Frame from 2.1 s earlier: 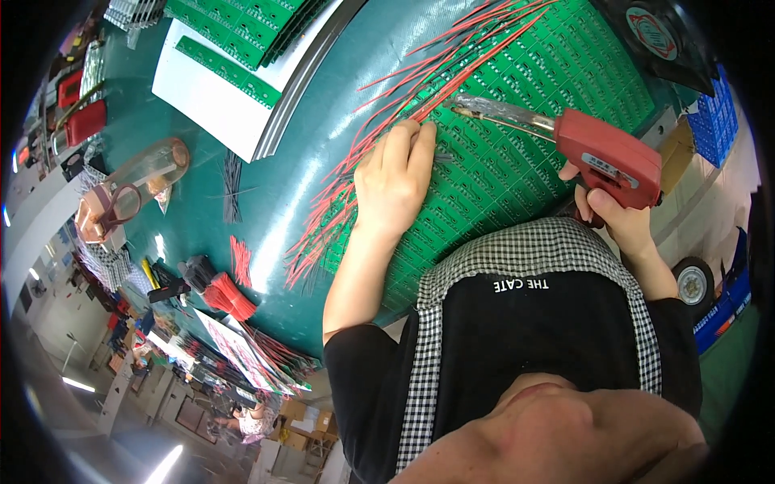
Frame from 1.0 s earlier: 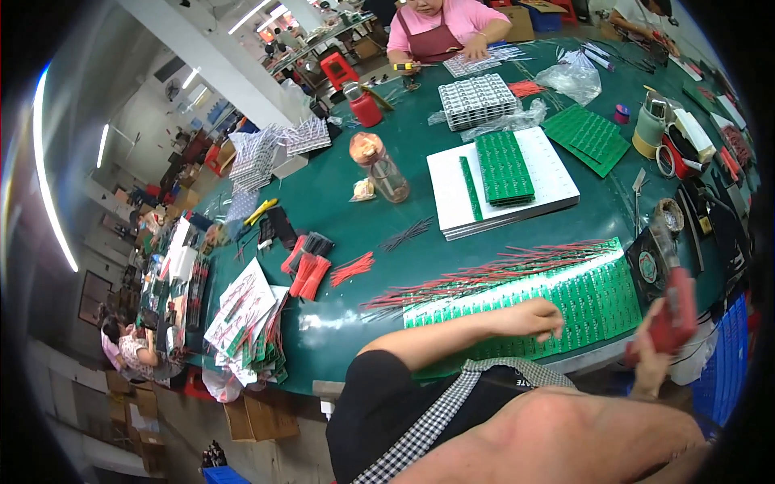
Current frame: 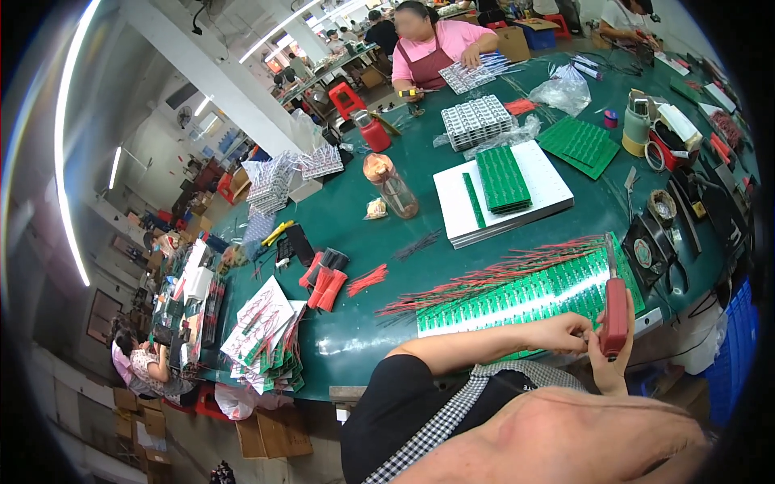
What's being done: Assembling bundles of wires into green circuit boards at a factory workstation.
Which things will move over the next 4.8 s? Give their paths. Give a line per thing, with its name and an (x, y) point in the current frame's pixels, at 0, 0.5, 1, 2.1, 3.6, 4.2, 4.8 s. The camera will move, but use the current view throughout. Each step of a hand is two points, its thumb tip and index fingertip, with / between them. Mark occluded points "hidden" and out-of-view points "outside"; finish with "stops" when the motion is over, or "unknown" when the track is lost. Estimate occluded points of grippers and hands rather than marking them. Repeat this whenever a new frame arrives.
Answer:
red soldering gun: (615, 311) (614, 307) (594, 317) (640, 340) (601, 321) (602, 321) (599, 329)
left hand: (586, 349)/(584, 353) (581, 337)/(578, 344) (570, 345)/(570, 346) (523, 281)/(526, 279) (529, 293)/(536, 283) stops
right hand: (592, 337)/(626, 293) (589, 334)/(625, 288) (579, 342)/(605, 296) (617, 356)/(627, 327) (588, 331)/(591, 326) (585, 338)/(589, 320) (581, 346)/(590, 329)

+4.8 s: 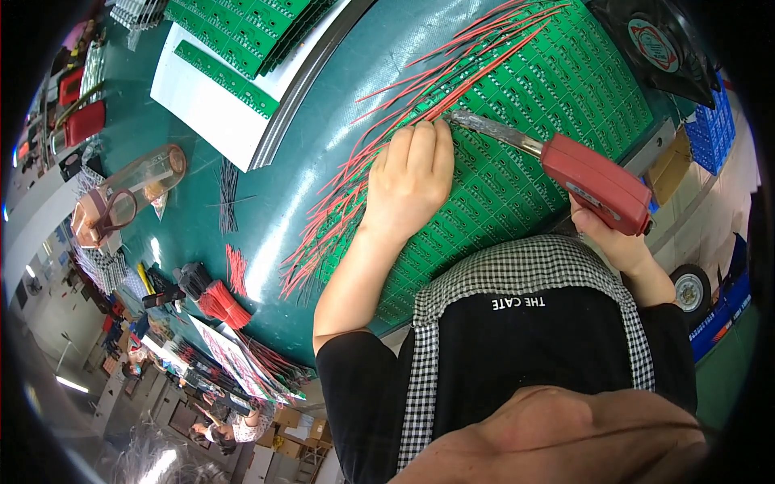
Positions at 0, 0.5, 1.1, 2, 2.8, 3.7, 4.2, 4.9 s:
red soldering gun: (590, 178) (624, 159) (612, 158) (614, 158) (633, 147) (624, 153) (629, 156) (626, 145)
left hand: (434, 146)/(436, 123) (432, 147)/(436, 124) (448, 132)/(455, 110) (446, 133)/(454, 108) (459, 120)/(468, 98) (461, 120)/(470, 96) (463, 118)/(472, 94) (459, 123)/(465, 95)
right hand: (569, 218)/(571, 172) (608, 202)/(598, 151) (599, 193)/(590, 154) (599, 196)/(593, 165) (620, 181)/(612, 150) (613, 189)/(602, 144) (617, 191)/(607, 153) (615, 183)/(606, 139)

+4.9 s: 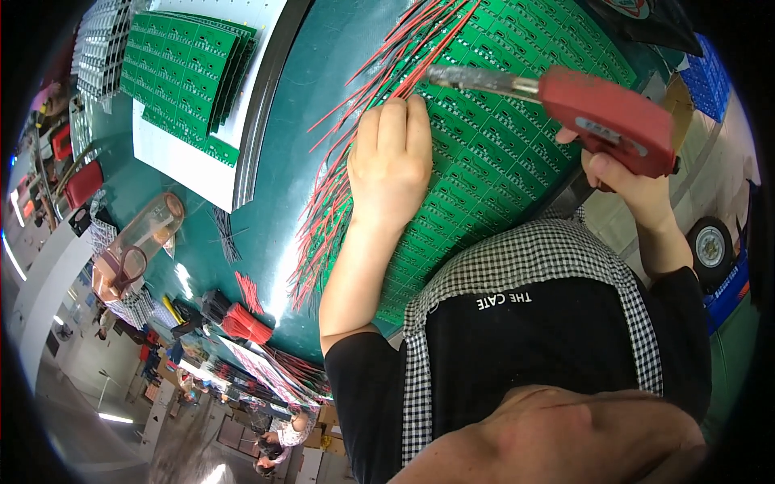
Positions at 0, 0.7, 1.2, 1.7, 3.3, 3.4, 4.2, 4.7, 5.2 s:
red soldering gun: (599, 116) (619, 109) (649, 117) (662, 150) (594, 87) (596, 83) (680, 110) (658, 84) (657, 87)
green circuit board with red and black wires: (494, 115) (494, 115) (494, 115) (494, 115) (468, 117) (469, 116) (474, 275) (177, 169) (192, 172)
small bunch of black wires: hidden hidden hidden hidden (429, 176) (431, 173) (292, 230) (227, 262) hidden
left hand: (412, 127)/(411, 98) (408, 127)/(409, 101) (363, 168)/(362, 158) (344, 232)/(339, 234) (516, 164)/(500, 130) (510, 161)/(496, 134) (431, 296)/(440, 291) (213, 196)/(200, 182) (383, 90)/(340, 58)
right hand: (590, 163)/(576, 113) (613, 149)/(592, 96) (637, 152)/(628, 100) (649, 178)/(650, 130) (606, 114)/(567, 71) (607, 107)/(567, 69) (692, 140)/(658, 93) (671, 109)/(621, 52) (673, 117)/(630, 63)

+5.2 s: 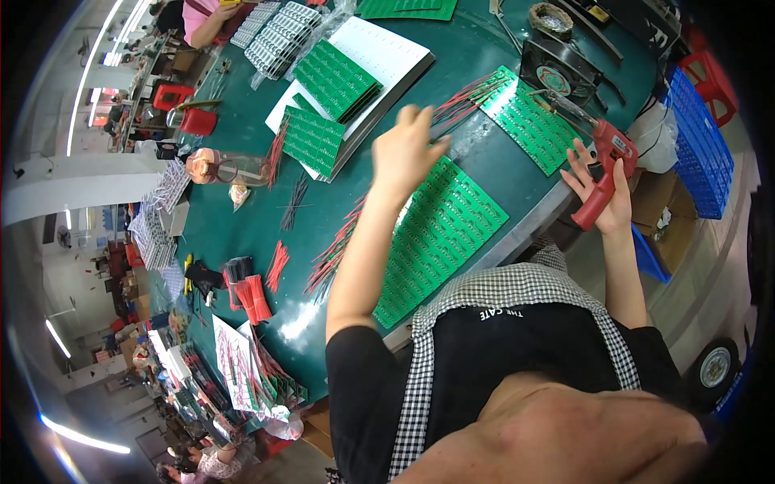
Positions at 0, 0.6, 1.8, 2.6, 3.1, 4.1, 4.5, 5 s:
red soldering gun: (612, 145) (591, 136) (574, 133) (555, 148) (560, 143) (549, 167) (548, 169) (550, 175)
green circuit board with red and black wires: (529, 120) (510, 133) (494, 154) (502, 160) stops
small bunch of black wires: hidden hidden hidden (474, 176) (431, 157) (423, 152) (441, 160) hidden
left hand: (440, 139)/(424, 115) (435, 117)/(443, 110) (415, 151)/(424, 140) (470, 178)/(481, 186) (428, 166)/(430, 157) (420, 165)/(424, 153) (441, 177)/(443, 162) (438, 177)/(444, 160)
right hand: (624, 161)/(593, 137) (600, 145)/(569, 124) (580, 140)/(552, 126) (541, 175)/(536, 140) (547, 174)/(543, 145) (540, 196)/(533, 175) (538, 196)/(532, 176) (539, 206)/(535, 191)

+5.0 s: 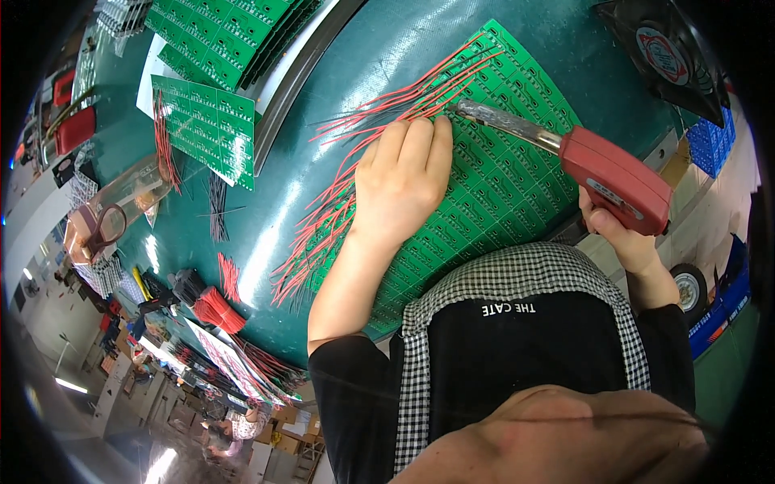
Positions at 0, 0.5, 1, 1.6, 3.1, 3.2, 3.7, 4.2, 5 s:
red soldering gun: (609, 175) (608, 184) (629, 171) (623, 174) (644, 164) (636, 160) (624, 161) (638, 163) (634, 155)
left hand: (430, 144)/(441, 118) (431, 145)/(443, 118) (437, 141)/(447, 116) (452, 131)/(457, 106) (455, 118)/(464, 96) (462, 117)/(471, 92) (463, 115)/(470, 88) (464, 115)/(469, 90) (475, 99)/(486, 76)
right hand: (586, 219)/(581, 187) (583, 226)/(582, 157) (602, 215)/(597, 177) (601, 211)/(597, 187) (619, 199)/(617, 150) (618, 198)/(617, 151) (604, 201)/(606, 166) (617, 199)/(616, 154) (619, 192)/(614, 151)

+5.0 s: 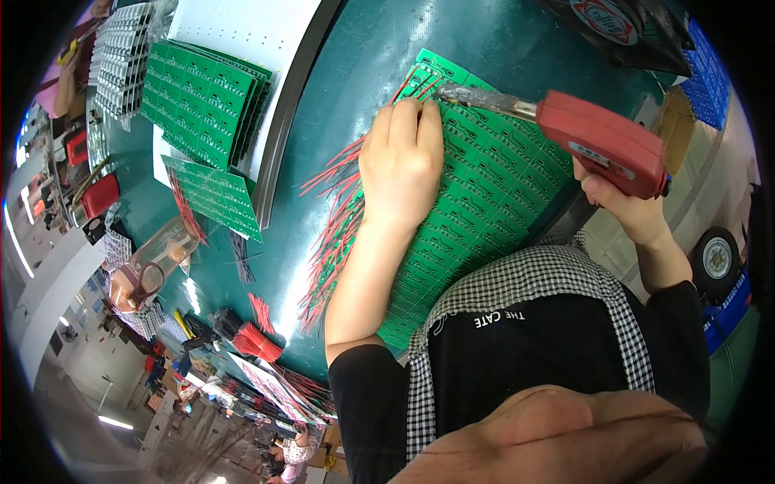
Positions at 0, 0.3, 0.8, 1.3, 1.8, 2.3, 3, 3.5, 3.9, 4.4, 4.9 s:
red soldering gun: (596, 138) (593, 139) (600, 138) (643, 143) (634, 116) (638, 125) (614, 113) (612, 113) (599, 120) (593, 121) (609, 110)
small bunch of black wires: hidden hidden hidden hidden hidden (242, 236) (412, 105) (414, 107) (418, 99) (421, 97) (415, 98)
left hand: (426, 127)/(429, 104) (428, 126)/(428, 102) (432, 125)/(433, 106) (441, 136)/(435, 124) (302, 224)/(295, 214) (249, 241)/(247, 242) (425, 108)/(421, 102) (425, 112)/(415, 111) (424, 105)/(413, 102) (424, 103)/(414, 99) (420, 106)/(414, 107)
right hand: (584, 183)/(576, 139) (582, 185)/(579, 143) (584, 183)/(582, 152) (604, 177)/(595, 139) (619, 144)/(612, 110) (623, 157)/(616, 115) (605, 149)/(594, 110) (605, 151)/(590, 102) (592, 161)/(583, 134) (584, 163)/(576, 139) (605, 147)/(589, 99)

